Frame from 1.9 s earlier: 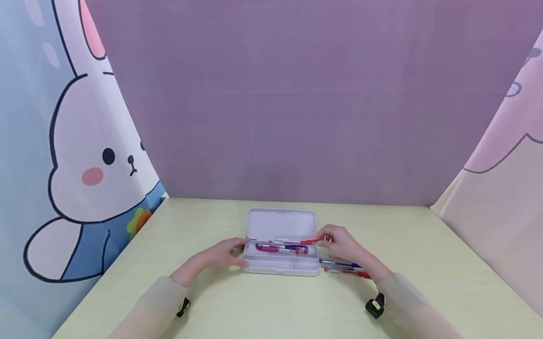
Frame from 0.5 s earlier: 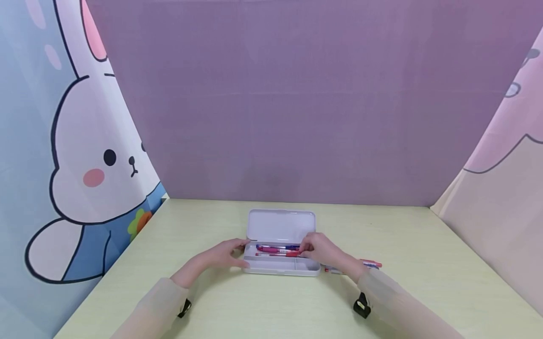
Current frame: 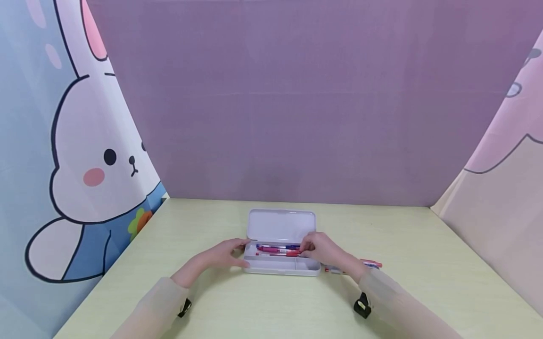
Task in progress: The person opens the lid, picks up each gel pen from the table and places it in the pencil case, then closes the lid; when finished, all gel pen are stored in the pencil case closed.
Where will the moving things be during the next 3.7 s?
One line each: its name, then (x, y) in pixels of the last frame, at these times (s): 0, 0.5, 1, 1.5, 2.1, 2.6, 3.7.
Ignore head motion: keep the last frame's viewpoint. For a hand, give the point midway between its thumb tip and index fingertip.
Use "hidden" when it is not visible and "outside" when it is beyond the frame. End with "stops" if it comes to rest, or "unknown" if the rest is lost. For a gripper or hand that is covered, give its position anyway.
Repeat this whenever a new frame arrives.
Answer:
right hand: (300, 254) (302, 250) (312, 245) (326, 242) (345, 245) (357, 250) (365, 262)

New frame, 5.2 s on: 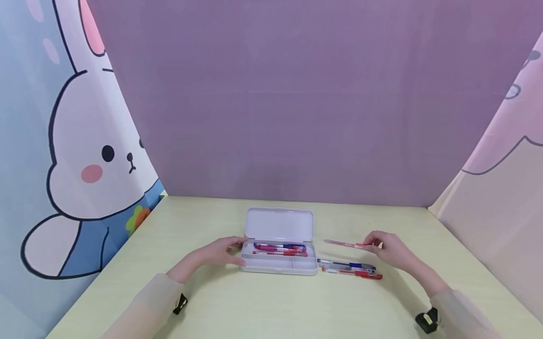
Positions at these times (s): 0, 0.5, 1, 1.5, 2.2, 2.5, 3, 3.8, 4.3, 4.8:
pink gel pen: (349, 245) (341, 241) (322, 238) (301, 241) (284, 248) (278, 251) (278, 252) (280, 252) stops
right hand: (363, 249) (351, 244) (334, 240) (318, 242) (300, 246) (295, 251) (296, 253) (298, 255) (300, 254) (306, 245)

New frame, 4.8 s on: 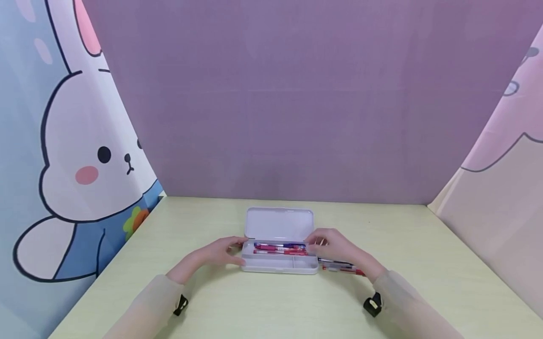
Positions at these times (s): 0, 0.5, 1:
right hand: (305, 247) (322, 240) (339, 243)

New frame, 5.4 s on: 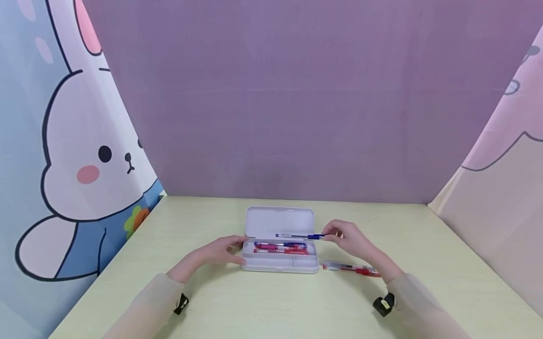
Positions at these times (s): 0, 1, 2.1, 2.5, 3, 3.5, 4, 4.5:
blue gel pen: (303, 236) (280, 241) (278, 239) (277, 245) stops
right hand: (322, 238) (297, 241) (296, 241) (298, 240) (306, 237) (322, 240) (340, 251) (354, 258)

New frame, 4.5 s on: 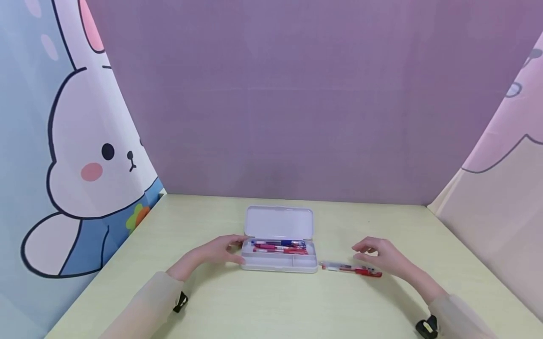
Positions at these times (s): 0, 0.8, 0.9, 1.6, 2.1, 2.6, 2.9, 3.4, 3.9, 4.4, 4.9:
clear white gel pen: (347, 266) (346, 266) (347, 265) (345, 262) (343, 258) (332, 246) (321, 243) (300, 237) (287, 239) (278, 244) (279, 244)
right hand: (353, 254) (360, 266) (360, 266) (360, 264) (360, 257) (345, 248) (335, 245) (316, 240) (303, 241) (294, 243) (293, 244)

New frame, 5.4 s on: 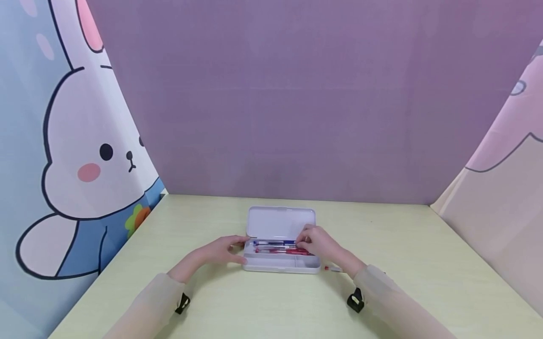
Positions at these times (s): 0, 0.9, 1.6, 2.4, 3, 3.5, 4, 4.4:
red gel pen: (333, 269) (333, 269) (333, 269) (333, 269) (355, 276) (354, 269) (341, 254) (317, 244)
right hand: (295, 246) (306, 244) (331, 250) (363, 266) (370, 278) (372, 270) (360, 255) (335, 247)

